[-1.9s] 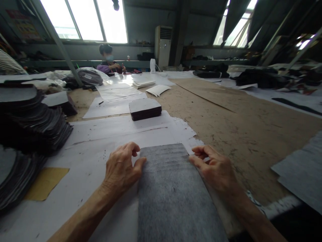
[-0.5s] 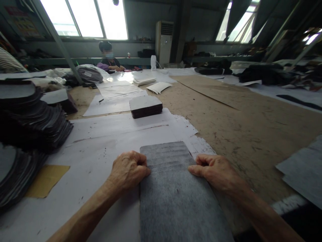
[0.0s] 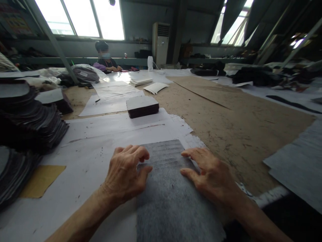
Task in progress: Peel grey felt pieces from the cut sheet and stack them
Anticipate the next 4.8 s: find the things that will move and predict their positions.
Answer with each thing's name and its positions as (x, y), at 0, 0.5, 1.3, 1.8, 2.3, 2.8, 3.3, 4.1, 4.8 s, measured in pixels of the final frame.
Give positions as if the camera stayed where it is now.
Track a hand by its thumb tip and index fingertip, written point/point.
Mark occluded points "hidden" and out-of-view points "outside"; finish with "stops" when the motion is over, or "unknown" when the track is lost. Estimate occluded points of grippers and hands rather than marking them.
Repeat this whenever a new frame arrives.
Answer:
left hand: (146, 166)/(146, 161) (146, 168)/(139, 174) (144, 172)/(140, 176) (143, 172)/(139, 176) (144, 174)/(143, 169) (146, 175)/(139, 174) (144, 176)/(144, 172) (143, 178)/(137, 183) (142, 178)/(135, 180)
right hand: (186, 166)/(183, 156) (187, 163)/(194, 171) (187, 168)/(198, 169) (188, 169)/(198, 170) (191, 170)/(188, 165) (190, 172)/(195, 174) (190, 171)/(195, 175) (191, 169)/(197, 175) (194, 173)/(197, 176)

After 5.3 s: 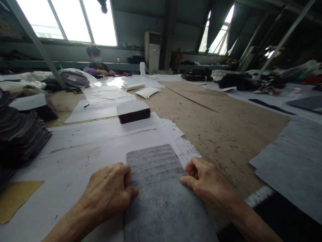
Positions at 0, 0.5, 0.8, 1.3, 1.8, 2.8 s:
fanned stack of grey felt pieces: (162, 195) (163, 192) (163, 195) (163, 194) (164, 197) (168, 187)
left hand: (131, 187)/(125, 187) (133, 186)/(125, 174) (134, 187)/(124, 172) (133, 186)/(124, 171) (128, 173)/(127, 176) (146, 175)/(143, 149)
right hand: (186, 179)/(190, 176) (169, 154)/(166, 141) (167, 154)/(166, 150) (172, 174)/(171, 161) (172, 176)/(171, 164) (181, 173)/(178, 160)

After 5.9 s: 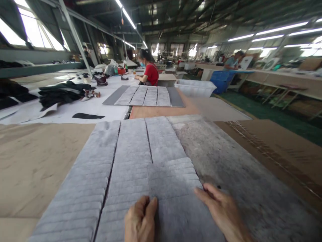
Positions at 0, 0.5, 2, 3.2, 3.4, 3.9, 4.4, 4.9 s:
fanned stack of grey felt pieces: (181, 205) (180, 183) (182, 190) (181, 190) (180, 191) (181, 191) (180, 187) (181, 188)
left hand: (155, 199)/(153, 211) (157, 171)/(157, 180) (190, 196)/(179, 175) (164, 179)/(160, 180) (159, 180)/(158, 186) (158, 181)/(159, 188) (158, 178)/(159, 170) (157, 174)/(157, 181)
right hand: (196, 188)/(199, 200) (189, 164)/(191, 170) (188, 167)/(192, 171) (190, 170)/(193, 174) (189, 169)/(193, 175) (189, 171)/(194, 175) (190, 171)/(188, 164) (189, 168)/(194, 174)

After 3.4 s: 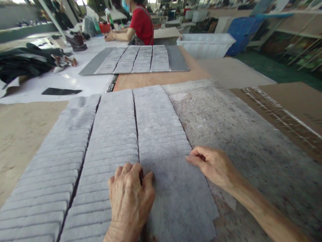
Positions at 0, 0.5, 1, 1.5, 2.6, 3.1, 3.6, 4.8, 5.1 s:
fanned stack of grey felt pieces: (174, 186) (175, 186) (174, 182) (174, 183) (175, 187) (172, 178) stops
left hand: (145, 173)/(143, 180) (144, 172)/(144, 183) (143, 170)/(146, 159) (142, 165)/(143, 173) (171, 221)/(164, 170) (167, 212)/(164, 170) (149, 155)/(151, 139) (143, 147)/(143, 155) (144, 148)/(143, 154)
right hand: (189, 156)/(194, 163) (188, 157)/(195, 163) (190, 158)/(187, 149) (189, 154)/(196, 162) (189, 157)/(194, 151) (166, 165)/(164, 141) (177, 146)/(175, 134) (185, 146)/(196, 152) (185, 147)/(195, 152)

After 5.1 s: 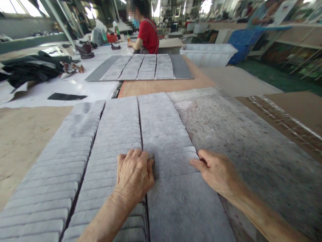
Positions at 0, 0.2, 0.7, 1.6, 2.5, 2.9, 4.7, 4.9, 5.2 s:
fanned stack of grey felt pieces: (182, 194) (182, 197) (183, 194) (183, 194) (186, 207) (180, 208) (178, 179) hidden hidden
left hand: (149, 160)/(148, 166) (148, 160)/(145, 168) (150, 172)/(147, 180) (149, 172)/(147, 183) (175, 222)/(174, 179) (174, 225)/(175, 180) outside/(177, 220) unknown
right hand: (193, 160)/(205, 167) (192, 161)/(205, 168) (195, 164)/(211, 176) (196, 165)/(208, 175) (192, 165)/(202, 172) (204, 215)/(201, 192) unknown

